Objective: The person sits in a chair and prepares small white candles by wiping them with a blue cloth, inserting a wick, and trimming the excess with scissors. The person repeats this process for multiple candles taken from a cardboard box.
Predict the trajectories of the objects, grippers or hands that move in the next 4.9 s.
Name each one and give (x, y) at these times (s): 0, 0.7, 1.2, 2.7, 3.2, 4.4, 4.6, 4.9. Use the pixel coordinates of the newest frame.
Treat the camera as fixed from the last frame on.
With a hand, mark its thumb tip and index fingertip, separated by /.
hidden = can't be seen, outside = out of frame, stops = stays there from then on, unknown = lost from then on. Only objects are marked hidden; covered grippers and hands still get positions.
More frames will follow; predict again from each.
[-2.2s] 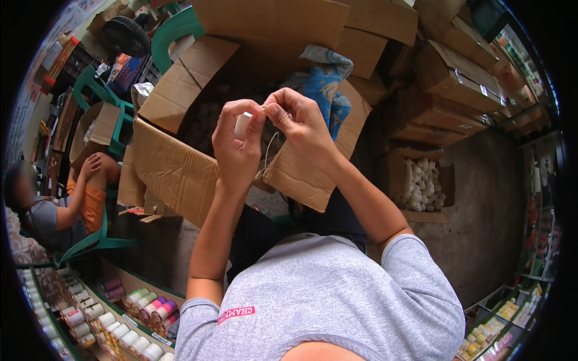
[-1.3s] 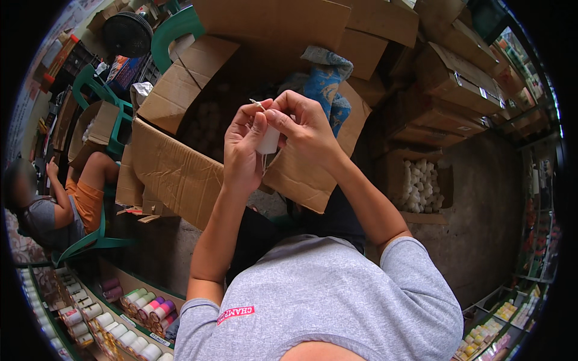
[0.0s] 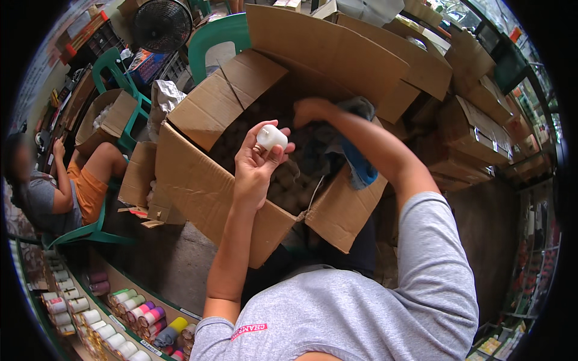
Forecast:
small white candle: (272, 138) (303, 153) (307, 161) (274, 123) (364, 179) hidden hidden hidden
blue-handled scissors: hidden (417, 117) (418, 136) (318, 123) hidden hidden hidden hidden
blue patterned cloth: (341, 144) (358, 173) stops
left hand: (285, 143)/(280, 124) (310, 161)/(306, 146) (312, 168)/(310, 155) (272, 134)/(276, 118) (349, 189)/(344, 158) (267, 124)/(267, 121) (267, 130)/(266, 124) (284, 125)/(276, 116)
right hand: (302, 129)/(304, 128) (361, 132)/(369, 111) (377, 153)/(381, 125) (312, 125)/(317, 141) (381, 164)/(358, 157) (272, 165)/(270, 159) (267, 151)/(270, 146) (287, 107)/(287, 119)

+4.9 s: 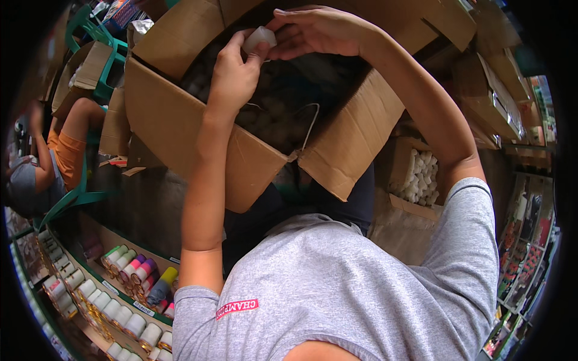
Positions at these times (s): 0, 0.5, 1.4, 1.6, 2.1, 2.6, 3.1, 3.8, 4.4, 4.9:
small white candle: (259, 41) (279, 46) (330, 35) (312, 21) (311, 29) (328, 19) (324, 22) (275, 12) (244, 70) (272, 41)
blue patterned cloth: (307, 79) (325, 42) (312, 55) (330, 48) (324, 44) (323, 48) (316, 57) (306, 67) stops
white wick string: (314, 106) (314, 114) (313, 114) (318, 111) (308, 117) (308, 110) (317, 111) (304, 98) (292, 101) (309, 80)
left hand: (271, 41)/(261, 32) (270, 36)/(280, 50) (330, 27)/(320, 42) (300, 6)/(312, 36) (302, 7)/(312, 29) (321, 33)/(319, 13) (329, 37)/(327, 7) (284, 19)/outside (249, 80)/(238, 57) (274, 39)/(270, 32)
right hand: (275, 19)/(276, 34) (354, 19)/(344, 15) (345, 18)/(337, 17) (358, 16)/(347, 14) (338, 14)/(334, 13) (349, 16)/(338, 12) (346, 22)/(343, 17) (414, 76)/(410, 65) (367, 214)/(365, 215) (393, 146)/(392, 145)

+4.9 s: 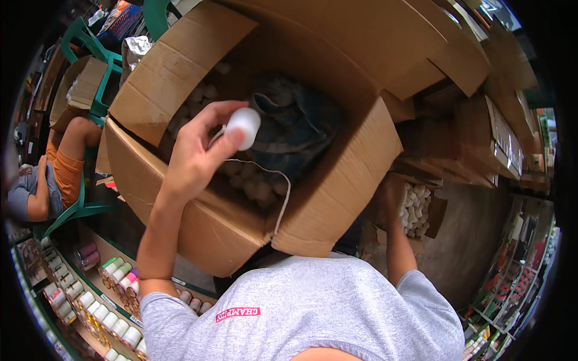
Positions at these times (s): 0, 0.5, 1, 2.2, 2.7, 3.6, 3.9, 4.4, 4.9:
small white candle: (242, 127) (286, 89) (268, 110) (255, 108) (192, 103) (259, 148) (265, 158) (277, 181) (282, 184)
white wick string: (282, 174) (304, 196) (325, 188) (307, 187) (289, 144) (295, 203) (299, 214) (306, 206) (304, 209)
left hand: (242, 130)/(242, 109) (253, 76)/(308, 82) (252, 86)/(284, 102) (240, 81)/(272, 90) (174, 97)/(199, 95) (218, 129)/(266, 122) (231, 150)/(271, 123) (243, 166)/(282, 151) (254, 165)/(286, 154)
right hand: (382, 185)/(382, 183) (300, 136)/(319, 101) (349, 145)/(349, 141) (349, 116)/(347, 119) (241, 88)/(247, 82) (278, 159)/(272, 134) (290, 171)/(286, 148) (307, 173)/(298, 169) (305, 176)/(306, 174)

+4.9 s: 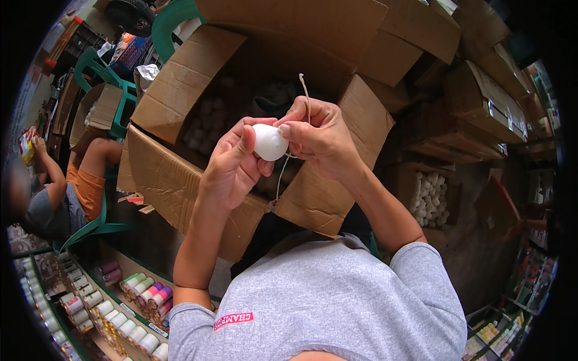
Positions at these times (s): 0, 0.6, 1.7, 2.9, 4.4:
small white candle: (268, 142) (269, 143) (250, 140) (234, 129) (164, 149)
white wick string: (287, 158) (287, 165) (281, 171) (283, 174) (293, 152)
left hand: (241, 121)/(272, 121) (244, 121)/(272, 121) (223, 126)/(252, 118) (209, 111)/(228, 104) (144, 150)/(162, 130)
right hand: (283, 128)/(285, 128) (288, 133)/(291, 131) (269, 131)/(273, 128) (269, 138)/(274, 134) (228, 106)/(224, 93)

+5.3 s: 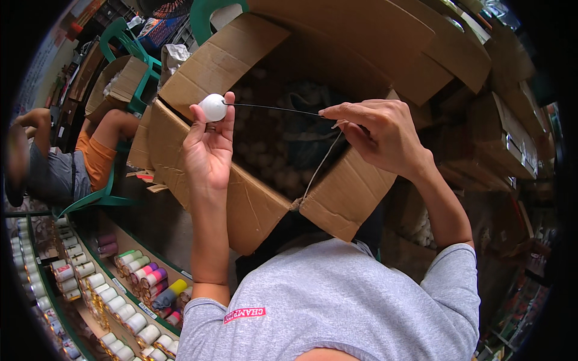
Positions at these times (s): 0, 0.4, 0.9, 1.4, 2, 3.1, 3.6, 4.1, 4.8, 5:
small white candle: (212, 107) (254, 112) (263, 118) (281, 121) (268, 111) (270, 143) (280, 132) (280, 135) (280, 137) (287, 138)
white wick string: (329, 152) (332, 124) (332, 141) (315, 181) (339, 142) (324, 167) (317, 178) (314, 182) stops
thin black rod: (303, 112) (393, 80) (398, 101) (379, 123) (351, 112) hidden hidden hidden hidden hidden
left hand: (191, 106)/(208, 99) (225, 105)/(251, 103) (236, 111)/(261, 109) (254, 116)/(274, 112) (258, 106)/(270, 92) (298, 123)/(295, 120) (252, 114)/(273, 108) (253, 117)/(273, 110) (259, 129)/(265, 105) (288, 138)/(277, 105)
right hand: (345, 123)/(334, 116) (360, 72)/(359, 70) (343, 100)/(345, 97) (309, 121)/(308, 118) (356, 116)/(358, 114) (316, 132)/(319, 119) (312, 151)/(321, 150) (308, 154)/(318, 151) (303, 149)/(310, 143) (300, 154)/(309, 142)

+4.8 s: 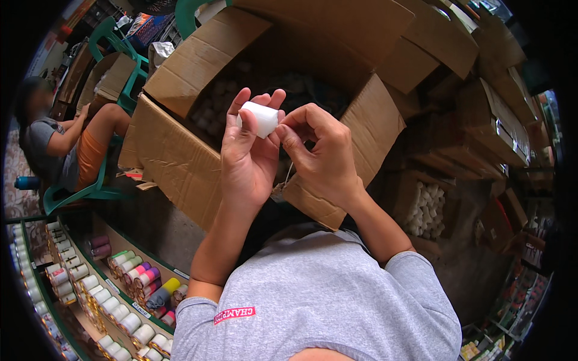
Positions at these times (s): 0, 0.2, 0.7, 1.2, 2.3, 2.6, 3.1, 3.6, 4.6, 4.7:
small white candle: (258, 119) (264, 118) (267, 131) (273, 144) (261, 138) (282, 154) (282, 160) (223, 37) (231, 94) (235, 95)
blue patterned cloth: (296, 92) (296, 92) (296, 92) (296, 92) (296, 92) (296, 92) (296, 92) (296, 92) (296, 92) (261, 81)
white wick string: (291, 167) (292, 165) (299, 151) (293, 151) (291, 154) (289, 172) (287, 179) (282, 129) (275, 147) (277, 155)
left hand: (236, 110)/(244, 89) (263, 117)/(255, 88) (282, 134)/(264, 102) (275, 117)/(278, 117) (279, 121)/(273, 123) (276, 123)/(274, 123) (270, 121)/(280, 129) (199, 35)/(225, 21) (243, 91)/(238, 74) (248, 93)/(244, 77)
right hand: (282, 131)/(289, 125) (279, 136)/(288, 123) (305, 93)/(307, 93) (293, 130)/(296, 125) (286, 122)/(287, 123) (284, 133)/(290, 130) (283, 137)/(287, 138) (240, 67)/(240, 60) (296, 94)/(295, 87) (289, 64)/(291, 64)

